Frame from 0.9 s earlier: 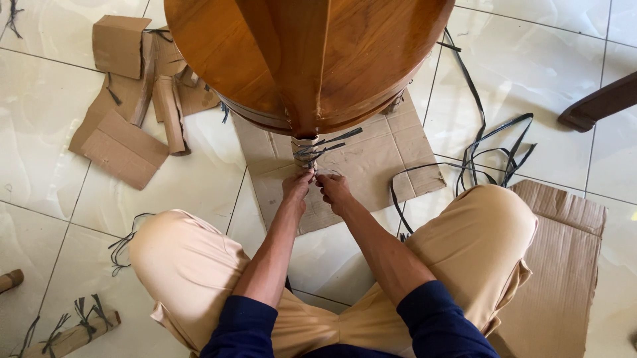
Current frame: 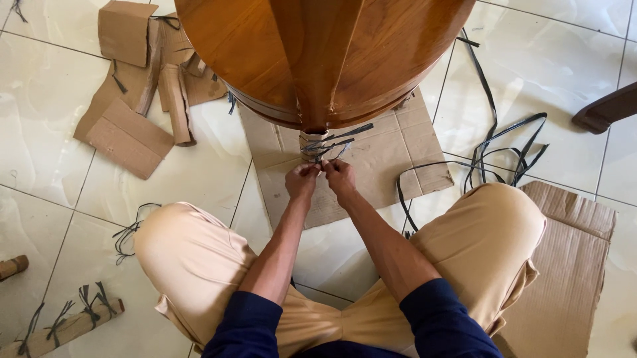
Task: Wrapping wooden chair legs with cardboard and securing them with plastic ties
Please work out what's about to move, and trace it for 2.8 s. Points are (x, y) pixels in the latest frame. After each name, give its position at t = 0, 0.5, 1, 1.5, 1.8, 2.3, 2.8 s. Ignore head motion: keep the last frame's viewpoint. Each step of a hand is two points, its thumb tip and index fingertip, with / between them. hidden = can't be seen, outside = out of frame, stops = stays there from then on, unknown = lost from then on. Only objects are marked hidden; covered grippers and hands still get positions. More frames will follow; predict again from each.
thin black plastic tie: (320, 164) (321, 164) (321, 162) (326, 165) (354, 135) stops
left hand: (320, 166)/(315, 165) (319, 170)/(316, 166) (313, 169)/(312, 168) (307, 172)/(300, 166) (272, 243)/(273, 230) (189, 242)/(180, 235) (177, 206)/(168, 205)
right hand: (325, 161)/(323, 169) (322, 162)/(321, 169) (328, 159)/(324, 166) (355, 156)/(349, 162) (354, 169)/(351, 173) (329, 207)/(334, 206) (321, 207)/(328, 207)

